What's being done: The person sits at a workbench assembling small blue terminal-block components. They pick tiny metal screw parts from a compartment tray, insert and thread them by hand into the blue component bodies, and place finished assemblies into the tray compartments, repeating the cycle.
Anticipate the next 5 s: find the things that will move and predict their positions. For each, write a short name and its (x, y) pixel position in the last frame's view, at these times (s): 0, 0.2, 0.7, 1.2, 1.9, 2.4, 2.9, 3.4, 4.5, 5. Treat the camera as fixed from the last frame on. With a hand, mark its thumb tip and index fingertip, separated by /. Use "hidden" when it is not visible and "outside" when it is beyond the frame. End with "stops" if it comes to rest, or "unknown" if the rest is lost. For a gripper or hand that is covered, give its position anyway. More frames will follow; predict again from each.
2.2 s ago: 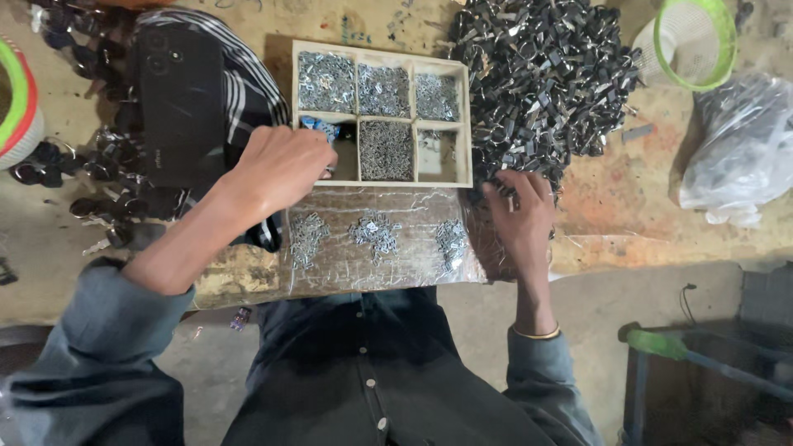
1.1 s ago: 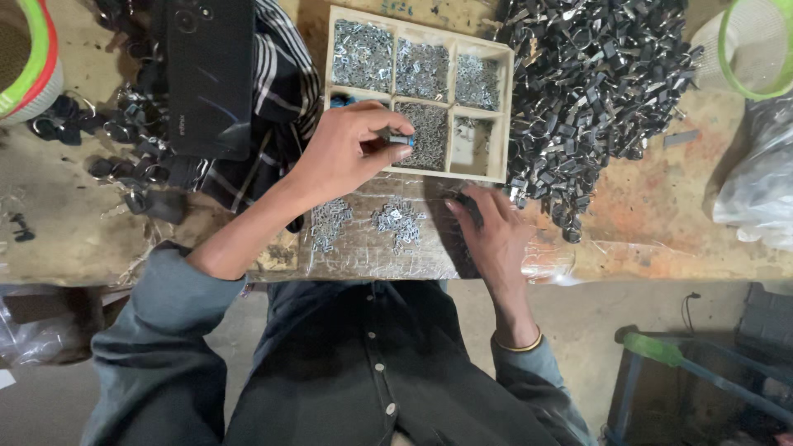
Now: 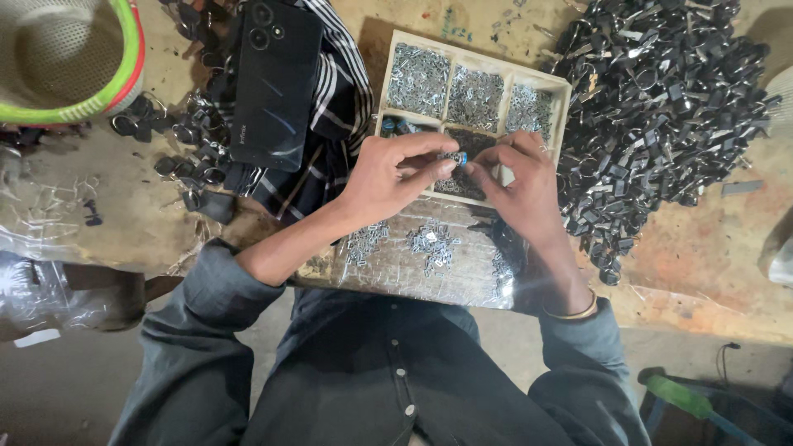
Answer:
blue-tipped metal lock cylinder: (454, 157) (452, 158) (454, 168) stops
left hand: (448, 167)/(454, 146) (448, 172)/(452, 146) (452, 183)/(452, 159) (451, 182)/(451, 162) (453, 182)/(453, 162) (452, 185)/(448, 166) (453, 186)/(450, 165) (449, 177)/(452, 156) (449, 183)/(447, 168) (448, 181)/(444, 167)
right hand: (471, 169)/(481, 163) (477, 161)/(484, 154) (470, 168)/(465, 160) (466, 168)/(464, 158) (470, 171)/(467, 161) (464, 174)/(459, 164) (464, 177)/(461, 167) (468, 175)/(473, 162) (464, 173)/(460, 165) (474, 164)/(472, 150)

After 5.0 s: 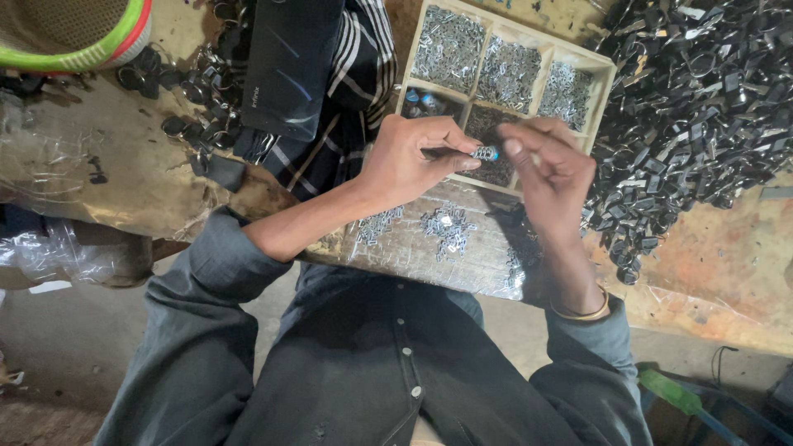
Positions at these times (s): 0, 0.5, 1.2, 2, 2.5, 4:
blue-tipped metal lock cylinder: (483, 154) (482, 152) (480, 153) (479, 153) (478, 154) (412, 211)
left hand: (473, 163)/(470, 148) (470, 161)/(468, 146) (470, 161)/(469, 148) (468, 160)/(465, 148) (469, 163)/(464, 149) (401, 218)/(398, 202)
right hand: (502, 146)/(502, 131) (500, 152)/(502, 144) (500, 151)/(493, 137) (497, 149)/(501, 141) (490, 153)/(489, 144) (439, 291)/(450, 272)

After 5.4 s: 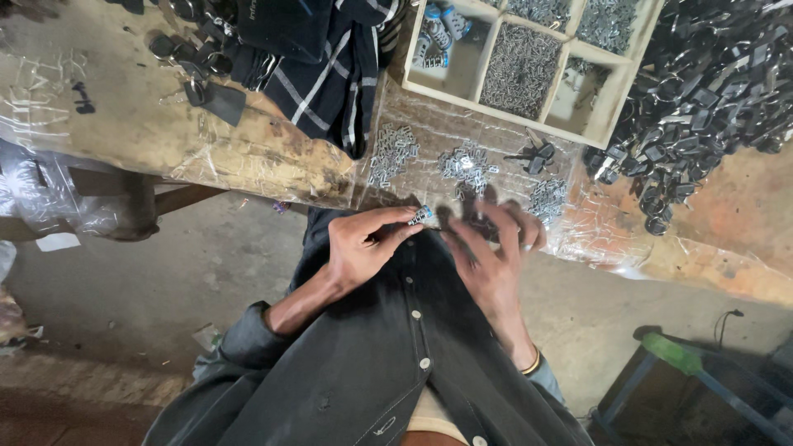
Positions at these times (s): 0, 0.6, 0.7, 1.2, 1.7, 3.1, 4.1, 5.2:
blue-tipped metal lock cylinder: (420, 216) (422, 213) (424, 213) (372, 199) (428, 219) stops
left hand: (415, 227)/(408, 212) (415, 227)/(411, 209) (413, 229)/(412, 211) (369, 213)/(359, 199) (421, 232)/(417, 215) stops
right hand: (450, 237)/(457, 227) (435, 224)/(447, 210) (432, 226)/(447, 210) (398, 231)/(397, 200) (457, 223)/(467, 218) (459, 244)/(455, 234) (438, 233)/(450, 231) (491, 245)/(495, 240)

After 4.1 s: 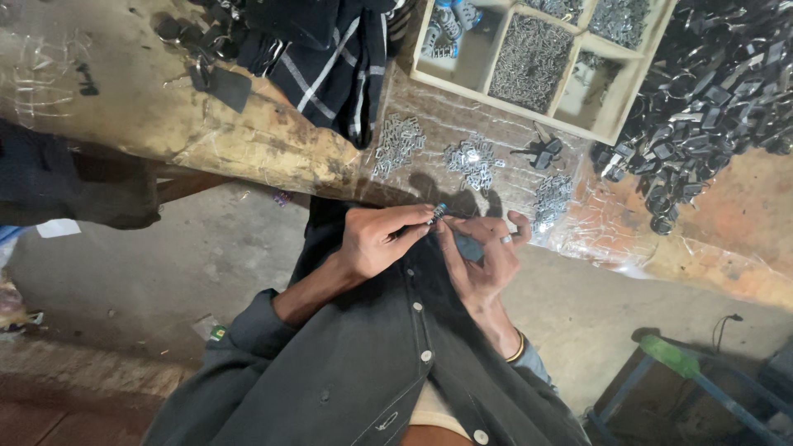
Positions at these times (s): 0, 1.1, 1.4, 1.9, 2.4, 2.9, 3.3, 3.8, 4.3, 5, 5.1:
blue-tipped metal lock cylinder: (436, 214) (433, 215) (436, 215) (440, 216) (437, 216) (436, 213) (437, 213) (446, 233) (446, 233) (439, 215) (447, 221)
bunch of black-headed keys: (543, 150) (543, 150) (543, 150) (543, 150) (543, 150) (543, 150) (543, 150) (543, 150) (552, 149) (496, 225) (481, 226)
left hand: (427, 226)/(426, 212) (427, 228)/(422, 211) (429, 229)/(425, 210) (418, 228)/(429, 217) (429, 229)/(426, 212) (429, 226)/(424, 209) (429, 227)/(426, 211) (432, 240)/(435, 229) (445, 240)/(449, 221) (437, 217)/(440, 203) (441, 226)/(443, 211)
right hand: (442, 226)/(454, 224) (494, 240)/(499, 234) (469, 240)/(473, 237) (440, 233)/(454, 224) (484, 234)/(508, 213) (478, 231)/(472, 223) (446, 225)/(468, 214) (438, 247)/(454, 223) (530, 176)/(548, 166) (476, 228)/(485, 211) (460, 231)/(465, 214)

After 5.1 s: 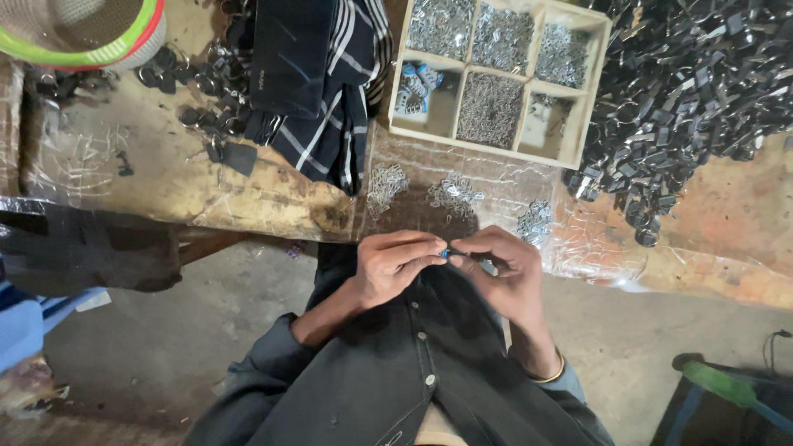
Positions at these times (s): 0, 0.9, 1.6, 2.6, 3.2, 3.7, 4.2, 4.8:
blue-tipped metal lock cylinder: hidden hidden (428, 77) (482, 109) (484, 108) (485, 106) (480, 112) (482, 114)
bunch of black-headed keys: hidden (617, 199) (626, 214) (522, 186) (522, 186) (522, 186) (522, 186) hidden
left hand: (438, 258)/(438, 244) (437, 233)/(438, 220) (415, 108)/(409, 102) (475, 119)/(488, 97) (474, 119)/(482, 95) (479, 120)/(481, 97) (481, 124)/(480, 100) (480, 126)/(481, 103)
right hand: (457, 261)/(459, 245) (596, 197)/(610, 183) (613, 190)/(618, 190) (521, 156)/(527, 142) (499, 124)/(503, 107) (509, 106)/(511, 95) (499, 115)/(497, 100) (503, 114)/(501, 94)

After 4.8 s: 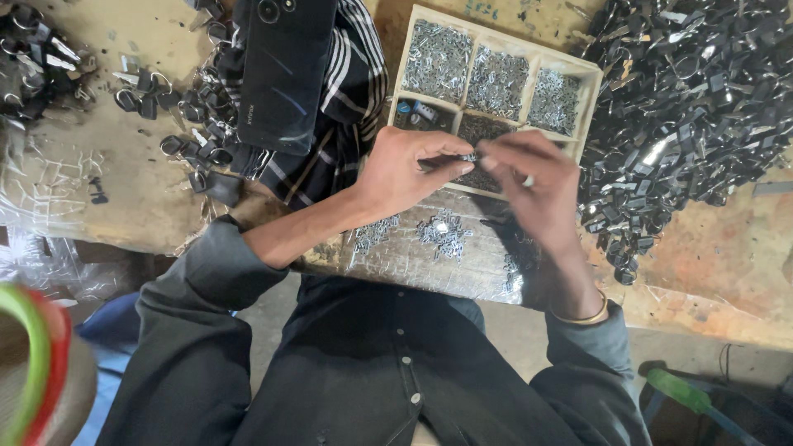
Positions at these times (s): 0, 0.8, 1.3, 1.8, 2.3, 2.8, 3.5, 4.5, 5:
right hand: (491, 160)/(489, 141) (488, 159)/(487, 147) (481, 163)/(484, 149) (484, 161)/(488, 153) (487, 162)/(489, 153) (493, 158)/(491, 144) (501, 152)/(504, 144) (483, 164)/(483, 153) (478, 169)/(479, 155)

